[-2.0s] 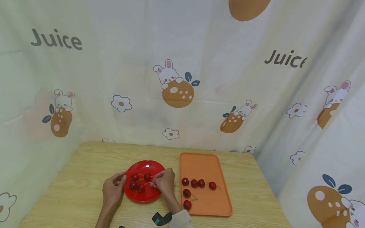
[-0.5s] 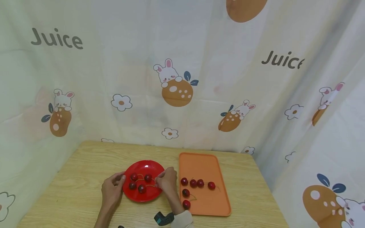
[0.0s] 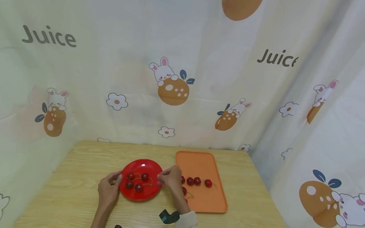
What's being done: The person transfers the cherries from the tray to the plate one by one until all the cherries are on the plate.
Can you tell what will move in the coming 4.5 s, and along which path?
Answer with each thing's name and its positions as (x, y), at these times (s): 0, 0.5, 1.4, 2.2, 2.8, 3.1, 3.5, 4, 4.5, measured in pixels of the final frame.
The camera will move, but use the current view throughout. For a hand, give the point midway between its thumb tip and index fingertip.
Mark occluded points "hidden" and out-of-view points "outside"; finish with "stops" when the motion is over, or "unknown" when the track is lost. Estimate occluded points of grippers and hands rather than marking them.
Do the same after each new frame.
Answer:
right hand: (166, 173) (176, 173) (193, 175) (203, 185) (202, 189) (201, 189) (200, 188) (198, 189) (197, 188)

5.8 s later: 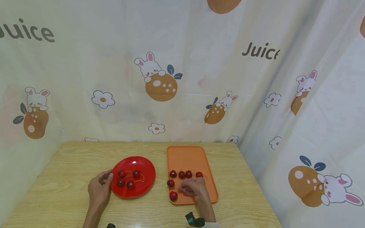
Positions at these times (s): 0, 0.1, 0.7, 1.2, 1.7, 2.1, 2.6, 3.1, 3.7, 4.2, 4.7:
pair of red cherries: (172, 189) (172, 189) (171, 187) (170, 184) (168, 181) (162, 180) (156, 179) (150, 179) (148, 178) stops
right hand: (187, 181) (187, 180) (187, 178) (186, 177) (185, 173) (179, 172) (173, 171) (168, 171) (165, 170) (163, 171) (162, 170)

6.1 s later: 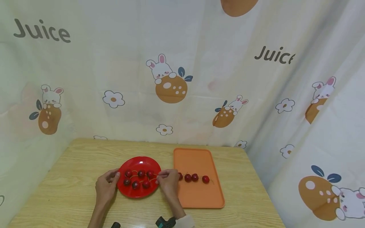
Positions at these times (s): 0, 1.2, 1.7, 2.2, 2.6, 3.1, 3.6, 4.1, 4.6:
right hand: (165, 173) (185, 172) (204, 172) (217, 174) (219, 176) (218, 177) (217, 178) (219, 177) (221, 174)

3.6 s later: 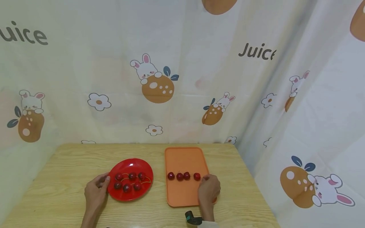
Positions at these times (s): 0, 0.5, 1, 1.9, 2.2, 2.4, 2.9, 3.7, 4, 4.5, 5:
single red cherry: (197, 176) (198, 174) (202, 173) (196, 170) (194, 170) (194, 169) (192, 168) (187, 167) (185, 167) (182, 167) (178, 166)
right hand: (209, 176) (210, 175) (212, 172) (208, 171) (207, 171) (206, 170) (204, 170) (200, 168) (198, 169) (195, 168) (191, 167)

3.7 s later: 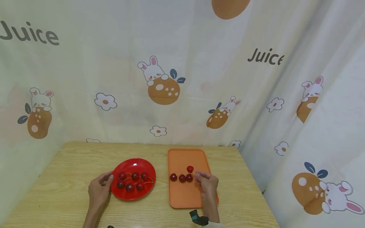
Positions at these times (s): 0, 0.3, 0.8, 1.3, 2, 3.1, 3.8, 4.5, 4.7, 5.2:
single red cherry: (190, 168) (188, 169) (185, 168) (181, 168) (175, 168) (165, 169) (159, 170) (156, 170) stops
right hand: (203, 171) (201, 171) (198, 171) (194, 169) (188, 169) (179, 170) (173, 171) (169, 170) stops

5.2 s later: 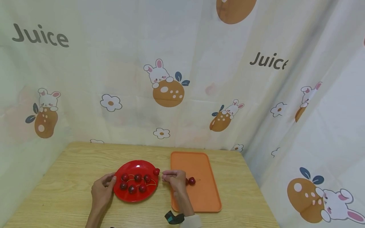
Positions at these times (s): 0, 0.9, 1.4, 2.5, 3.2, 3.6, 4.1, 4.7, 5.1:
right hand: (170, 172) (166, 171) (164, 170) (162, 171) (163, 171) (168, 171) (180, 168) (200, 169) (205, 174)

